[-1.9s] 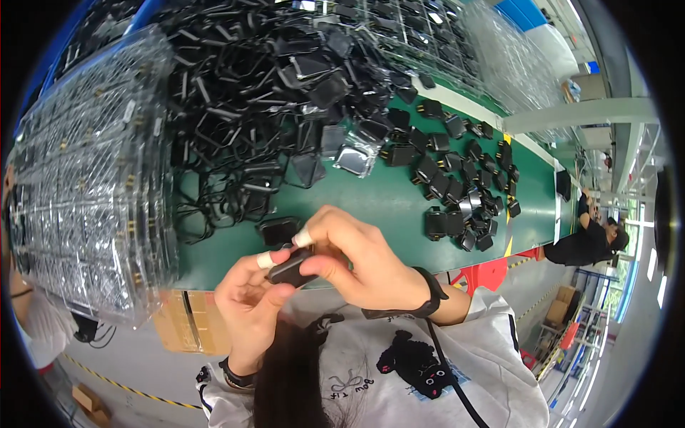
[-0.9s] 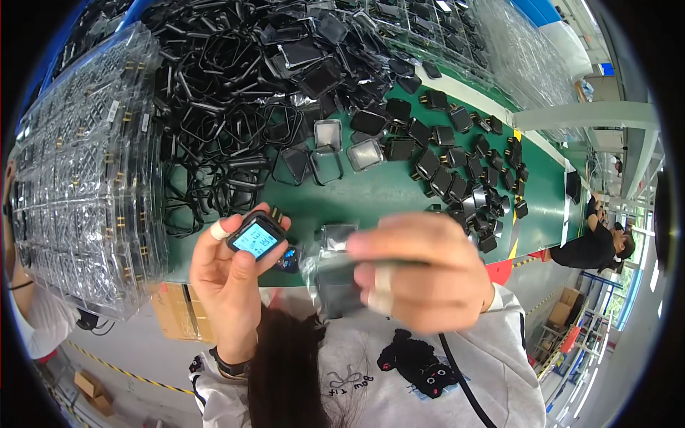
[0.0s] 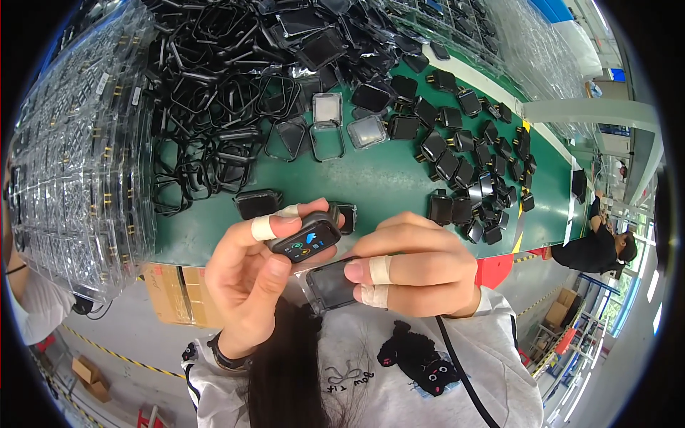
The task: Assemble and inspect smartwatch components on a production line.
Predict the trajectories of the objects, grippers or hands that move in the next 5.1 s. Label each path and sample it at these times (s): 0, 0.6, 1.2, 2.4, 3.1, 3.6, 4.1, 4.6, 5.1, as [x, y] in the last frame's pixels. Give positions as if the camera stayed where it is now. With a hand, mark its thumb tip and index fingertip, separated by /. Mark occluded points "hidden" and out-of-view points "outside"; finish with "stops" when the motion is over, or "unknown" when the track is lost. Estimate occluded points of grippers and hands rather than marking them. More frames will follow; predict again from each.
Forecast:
black smartwatch body: [306, 240] [317, 240] [325, 253] hidden hidden hidden hidden [374, 155] [374, 155]
black smartwatch body: hidden hidden hidden [333, 213] [299, 228] [269, 207] [298, 210] [323, 240] [338, 250]
dark watch screen glass: [332, 285] [319, 244] hidden hidden hidden hidden hidden hidden hidden
dark watch screen glass: hidden hidden hidden hidden [328, 102] [313, 152] [295, 215] hidden hidden
black watch bezel frame: [326, 142] [326, 142] [326, 142] [326, 142] [293, 222] hidden hidden hidden hidden
left hand: [279, 263]/[294, 216] [277, 261]/[306, 213] [327, 264]/[305, 235] [325, 208]/[325, 159] [302, 242]/[294, 190] [273, 228]/[254, 180] [313, 245]/[285, 179] [320, 247]/[303, 211] [351, 248]/[338, 231]
right hand: [364, 295]/[364, 291] [341, 242]/[340, 221] [329, 267]/[331, 235] [375, 193]/[364, 157] [303, 214]/[295, 199] [332, 122]/[320, 105] [333, 212]/[322, 192] [329, 247]/[334, 217] [349, 263]/[365, 236]

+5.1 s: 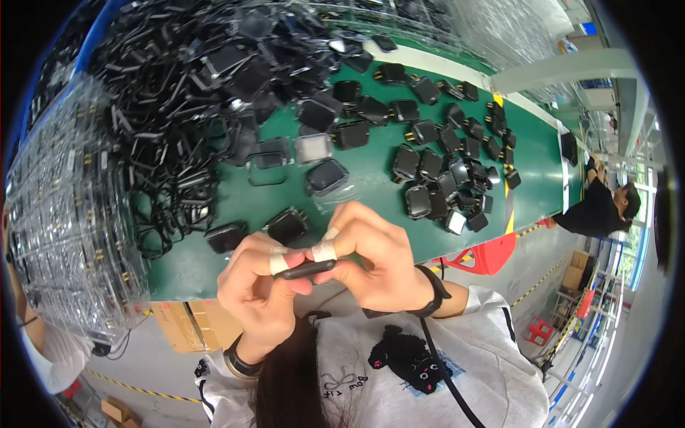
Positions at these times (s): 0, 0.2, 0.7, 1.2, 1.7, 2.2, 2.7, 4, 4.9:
black smartwatch body: [305, 270] [331, 247] [337, 229] stops
black smartwatch body: hidden hidden [324, 238] [237, 236] [262, 253] [239, 247] [236, 248] [295, 245] [338, 238]
dark watch screen glass: [273, 152] [273, 152] [273, 152] [273, 152] [273, 152] [268, 159] [276, 255] [299, 247] hidden
black watch bezel frame: [267, 169] [267, 169] [267, 169] [257, 236] [256, 251] hidden hidden hidden hidden
left hand: [309, 270]/[293, 256] [339, 251]/[328, 236] [316, 253]/[301, 197] [240, 271]/[208, 218] [269, 280]/[242, 232] [234, 263]/[218, 231] [222, 262]/[212, 229] [306, 277]/[283, 221] [319, 256]/[311, 236]
right hand: [314, 282]/[322, 255] [344, 271]/[348, 231] [354, 233]/[329, 203] [272, 247]/[260, 238] [261, 247]/[254, 226] [267, 191]/[257, 174] [307, 260]/[290, 261] [312, 245]/[306, 223] [324, 264]/[341, 233]

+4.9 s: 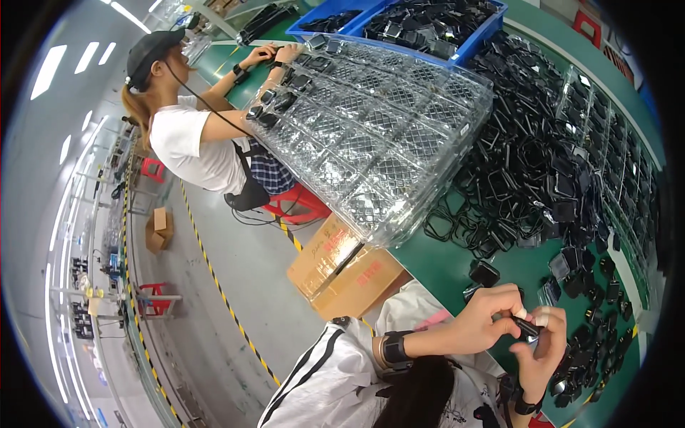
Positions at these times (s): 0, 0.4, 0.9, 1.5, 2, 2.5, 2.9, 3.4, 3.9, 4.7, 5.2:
black smartwatch body: [526, 327] [503, 326] [515, 330] stops
black smartwatch body: hidden hidden [562, 320] [463, 259] [486, 286] [480, 279] [475, 267] [476, 265] [486, 278] [510, 287] [503, 288]
dark watch screen glass: hidden hidden hidden hidden hidden hidden [530, 222] [516, 320] [512, 321] [507, 323] [500, 318]
black watch bezel frame: hidden hidden hidden [509, 250] [489, 282] hidden hidden hidden hidden hidden hidden
left hand: [511, 327]/[525, 312] [501, 328]/[512, 321] [514, 315]/[525, 298] [453, 263]/[462, 242] [479, 291]/[490, 261] [471, 279]/[479, 255] [468, 267]/[473, 243] [468, 264]/[475, 241] [479, 277]/[486, 254] [493, 306]/[506, 269] [486, 314]/[493, 302]
right hand: [520, 331]/[535, 325] [508, 345]/[530, 328] [558, 327]/[577, 310] [512, 277]/[515, 267] [502, 303]/[502, 272] [511, 284]/[510, 256] [532, 241]/[523, 222] [535, 331]/[536, 325] unknown

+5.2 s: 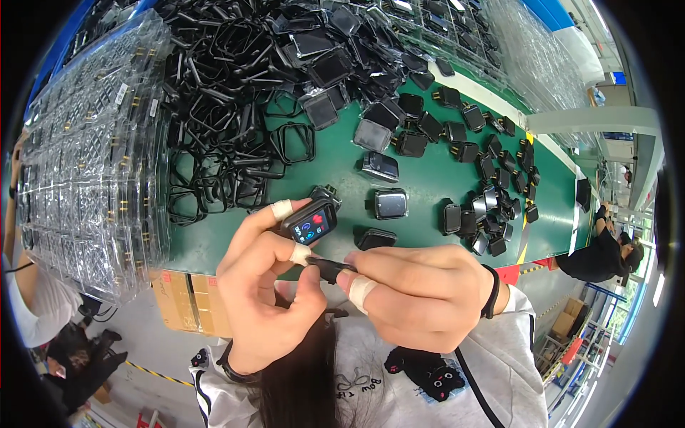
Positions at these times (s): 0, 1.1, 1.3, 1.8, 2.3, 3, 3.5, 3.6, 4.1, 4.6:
black smartwatch body: [310, 224] [337, 235] [338, 236] [352, 253] [355, 256] [351, 236] stops
black smartwatch body: hidden hidden hidden hidden hidden [294, 235] [278, 181] [282, 175] [295, 174] [283, 178]
dark watch screen glass: [331, 267] [341, 237] [342, 238] hidden hidden hidden hidden hidden hidden hidden
left hand: [312, 271]/[307, 254] [325, 267]/[322, 203] [336, 265]/[329, 206] [339, 261]/[337, 240] [355, 255]/[348, 244] [284, 242]/[287, 191] [269, 195]/[260, 159] [277, 191]/[266, 154] [289, 182]/[282, 149] [277, 188]/[267, 155]
right hand: [367, 282]/[382, 291] [362, 234]/[356, 209] [361, 236]/[356, 207] [355, 268]/[364, 239] [379, 274]/[392, 234] [332, 156]/[320, 140] [347, 169]/[353, 155] [347, 165]/[357, 152] [350, 156]/[351, 131] [345, 163]/[357, 143]

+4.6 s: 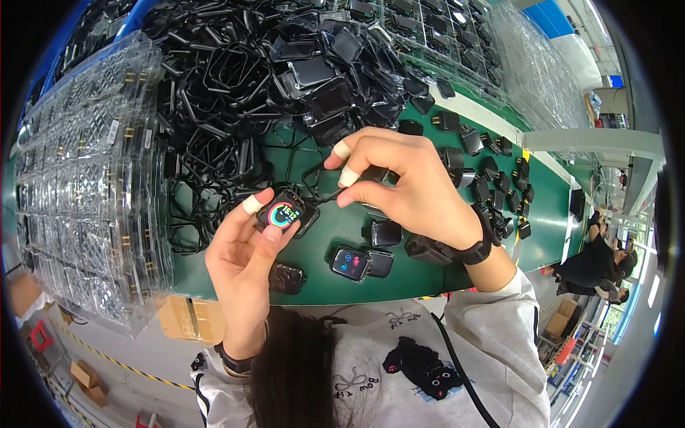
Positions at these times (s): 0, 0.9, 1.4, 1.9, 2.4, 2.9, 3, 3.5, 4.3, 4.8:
black smartwatch body: [283, 213] [288, 233] [268, 229] [283, 235] [298, 240] [308, 254] [308, 251] [322, 268] [320, 247] [318, 243]
dark watch screen glass: hidden hidden [347, 173] [337, 286] [322, 284] [311, 257] [313, 255] hidden hidden hidden
left hand: [276, 224]/[265, 189] [290, 248]/[269, 198] [262, 247]/[245, 203] [279, 254]/[259, 209] [296, 263]/[275, 216] [320, 279]/[298, 218] [322, 276]/[298, 216] [317, 269]/[298, 252] [324, 248]/[318, 235] [313, 246]/[311, 229]
right hand: [343, 198]/[355, 181] [317, 233]/[300, 202] [356, 170]/[331, 151] [365, 298]/[365, 299] [353, 273]/[349, 278] [334, 249]/[322, 233] [332, 250]/[319, 234] [325, 278]/[330, 254] [354, 138]/[345, 107] [442, 184]/[442, 156]

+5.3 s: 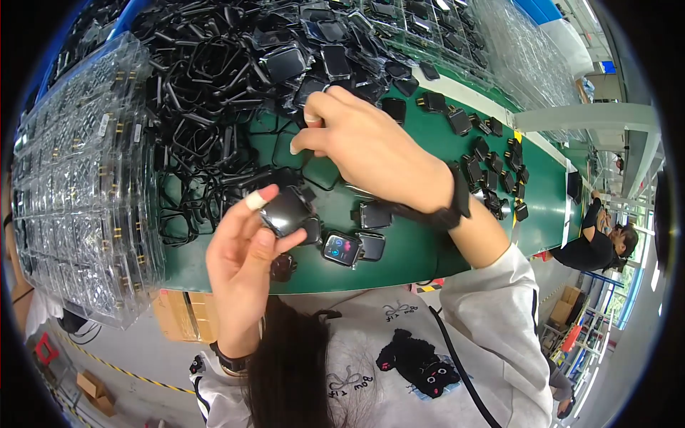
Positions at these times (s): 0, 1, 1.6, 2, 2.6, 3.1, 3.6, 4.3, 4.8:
black smartwatch body: [286, 211] [293, 231] [275, 235] [279, 217] [281, 221] [297, 219] [299, 218] [300, 247] [334, 251]
dark watch screen glass: hidden hidden [332, 73] [330, 188] [330, 223] [303, 226] [299, 219] hidden hidden
black watch bezel frame: [289, 151] [293, 229] hidden hidden hidden hidden hidden hidden hidden
left hand: [268, 225]/[267, 185] [297, 251]/[266, 194] [317, 262]/[270, 191] [299, 247]/[252, 185] [291, 247]/[250, 189] [309, 253]/[270, 191] [307, 242]/[266, 196] [304, 253]/[284, 236] [330, 259]/[300, 222]
right hand: [322, 162]/[305, 145] [293, 203]/[300, 195] [339, 68]/[329, 45] [359, 179]/[355, 172] [356, 227]/[371, 235] [321, 226]/[316, 204] [311, 220]/[302, 191] [307, 256]/[314, 225] [337, 269]/[347, 239]

